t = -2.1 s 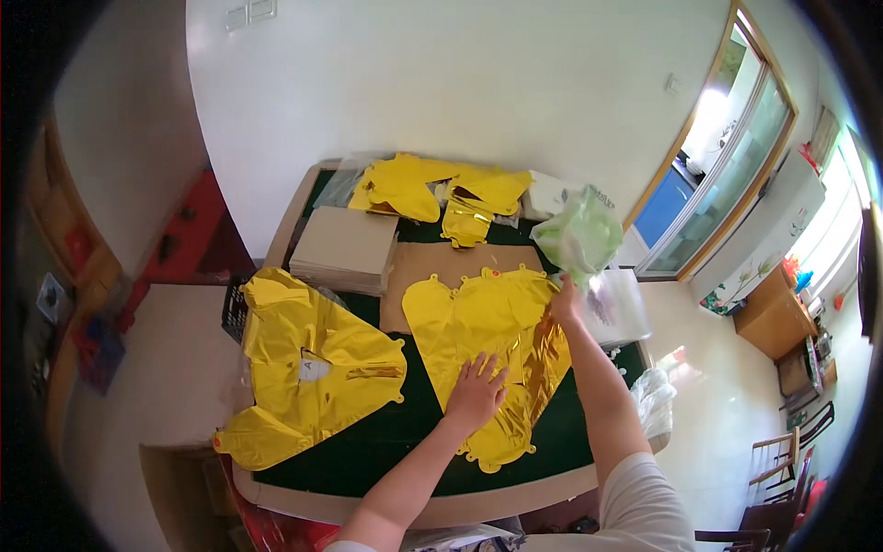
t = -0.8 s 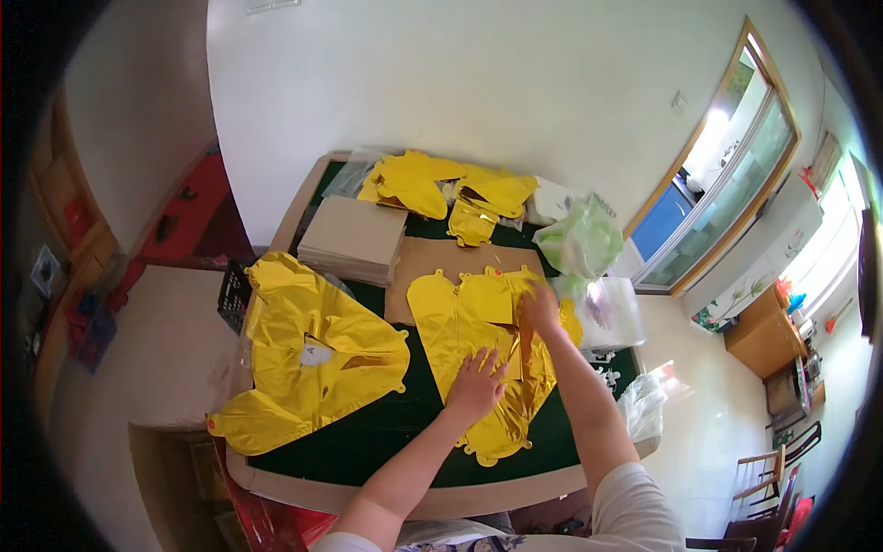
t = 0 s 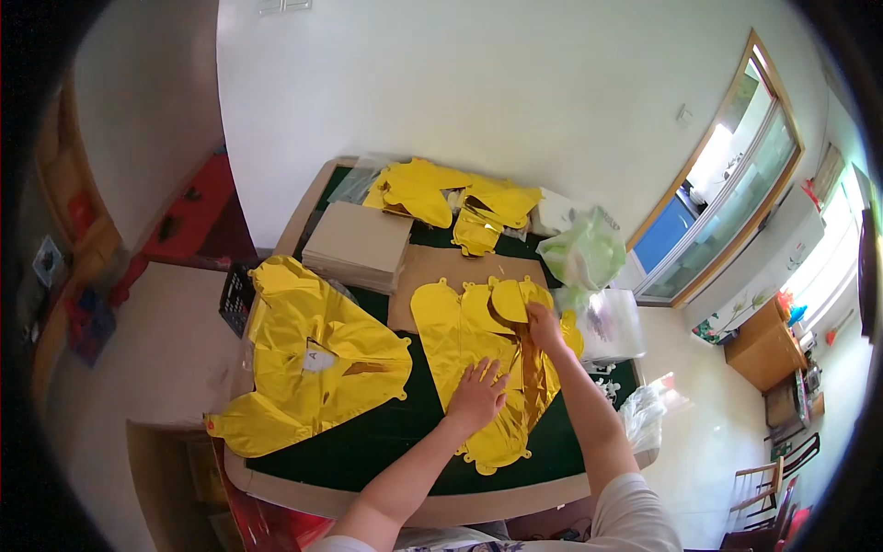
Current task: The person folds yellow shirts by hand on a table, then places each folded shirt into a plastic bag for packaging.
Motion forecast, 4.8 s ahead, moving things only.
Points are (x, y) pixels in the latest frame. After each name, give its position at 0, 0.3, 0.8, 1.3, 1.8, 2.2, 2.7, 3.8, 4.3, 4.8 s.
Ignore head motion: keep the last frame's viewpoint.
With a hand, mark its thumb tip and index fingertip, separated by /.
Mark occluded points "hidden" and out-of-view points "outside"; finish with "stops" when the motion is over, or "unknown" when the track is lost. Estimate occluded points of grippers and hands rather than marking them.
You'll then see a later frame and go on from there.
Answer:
right hand: (532, 312)/(526, 301) (525, 318)/(516, 308) (528, 310)/(529, 298) (549, 304)/(556, 302) (550, 291)/(553, 291) (532, 300)/(527, 291) (526, 328)/(519, 317) (517, 311)/(508, 305) (529, 357)/(521, 342) (517, 349)/(527, 326)

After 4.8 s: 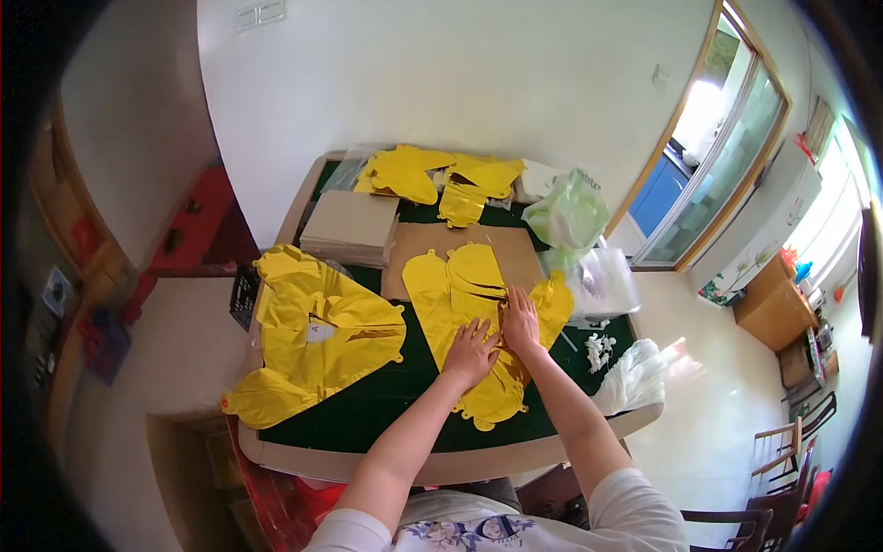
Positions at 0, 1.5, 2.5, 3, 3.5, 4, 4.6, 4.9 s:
left hand: (497, 351)/(499, 331) (500, 271)/(499, 257) (500, 319)/(498, 296) (499, 318)/(498, 295) (502, 326)/(502, 303) (497, 366)/(496, 344) stops
right hand: (506, 309)/(514, 286) (504, 310)/(505, 293) (503, 314)/(507, 293) (503, 310)/(505, 293) (503, 311)/(505, 291) (505, 307)/(506, 290) (558, 299)/(574, 281) (566, 292)/(576, 277)

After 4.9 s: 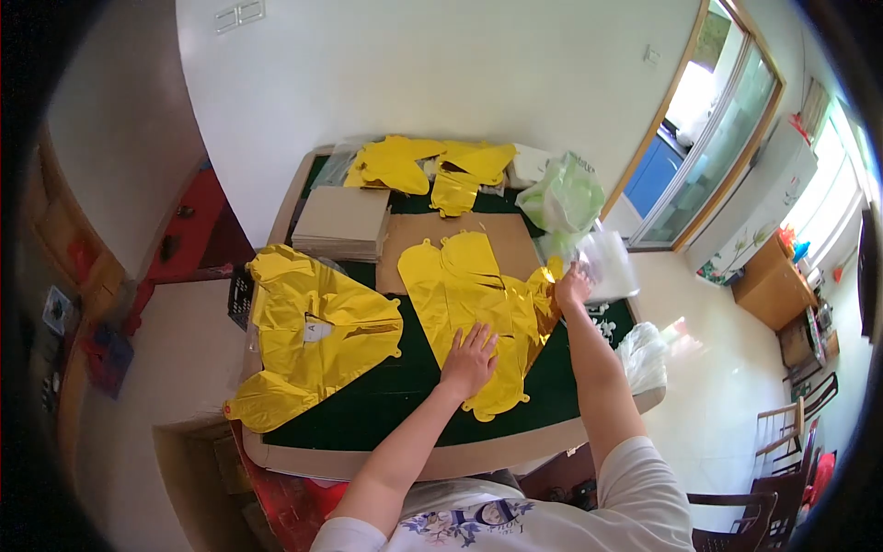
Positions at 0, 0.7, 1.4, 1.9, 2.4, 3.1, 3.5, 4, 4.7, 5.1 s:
right hand: (563, 277)/(573, 262) (556, 256)/(558, 250) (526, 308)/(519, 294) (532, 331)/(531, 319) (531, 323)/(525, 311) (507, 312)/(501, 296) (508, 299)/(504, 282) (503, 302)/(498, 286) stops

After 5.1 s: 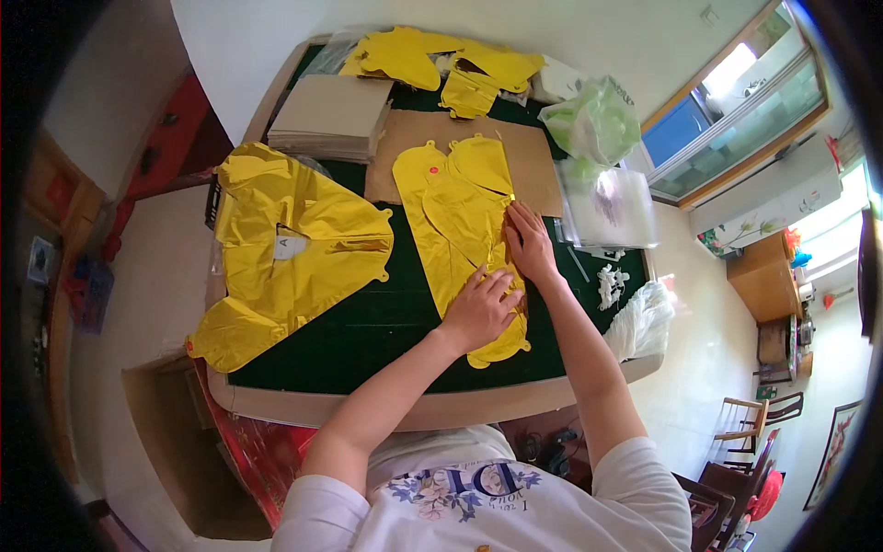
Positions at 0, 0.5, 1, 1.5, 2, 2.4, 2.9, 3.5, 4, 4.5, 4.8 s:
left hand: (513, 318)/(520, 294) (505, 326)/(514, 295) (503, 324)/(509, 295) (505, 323)/(508, 295) (505, 325)/(508, 295) (506, 326)/(511, 295) (414, 215)/(406, 215) (442, 201)/(420, 193) (447, 192)/(436, 183) (456, 212)/(453, 189) (465, 227)/(460, 200)
right hand: (510, 229)/(512, 207) (520, 278)/(522, 246) (526, 289)/(527, 261) (533, 315)/(536, 285) (516, 237)/(516, 217) (508, 259)/(508, 239) stops

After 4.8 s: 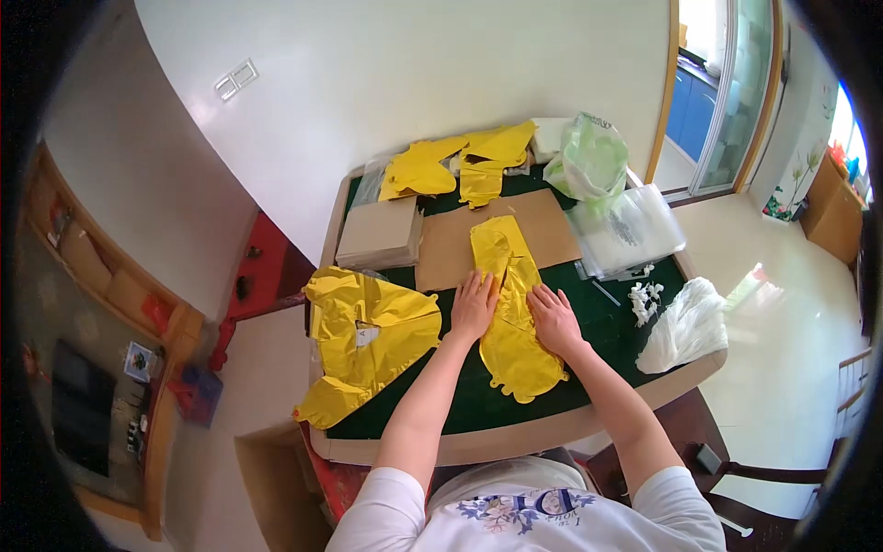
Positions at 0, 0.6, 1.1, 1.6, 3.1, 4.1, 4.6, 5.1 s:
left hand: (494, 293)/(487, 273) (490, 281)/(490, 263) (491, 283)/(490, 263) (480, 268)/(477, 252) (478, 316)/(481, 298) (495, 367)/(498, 344) (490, 295)/(489, 276) (488, 284)/(482, 265)
right hand: (535, 312)/(532, 295) (533, 311)/(530, 293) (506, 271)/(503, 254) (500, 270)/(496, 250) stops

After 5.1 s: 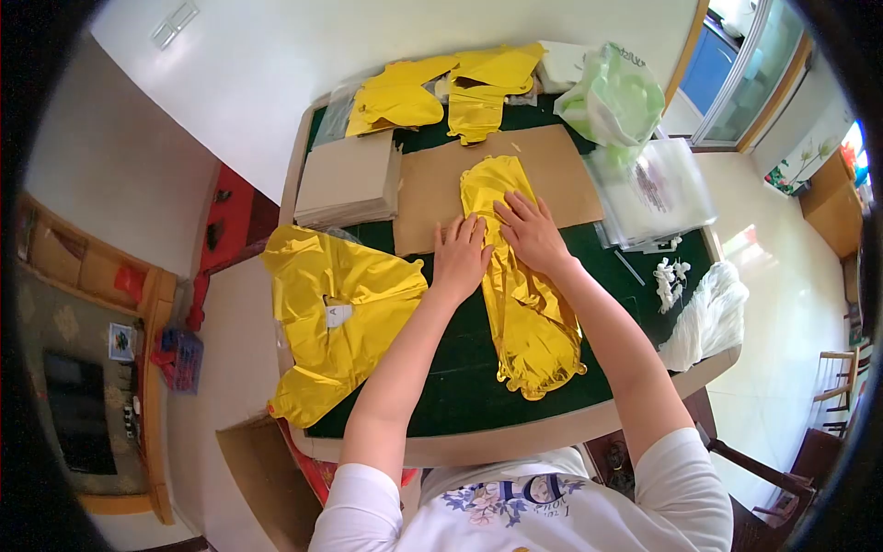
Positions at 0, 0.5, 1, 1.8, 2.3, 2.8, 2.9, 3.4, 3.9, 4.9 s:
left hand: (488, 247)/(480, 221) (485, 232)/(472, 204) (483, 222)/(464, 192) (501, 333)/(494, 296) (485, 358)/(487, 326) (494, 368)/(501, 342) (493, 375)/(501, 349) (487, 395)/(501, 373) (478, 376)/(493, 350) (504, 370)/(500, 361)

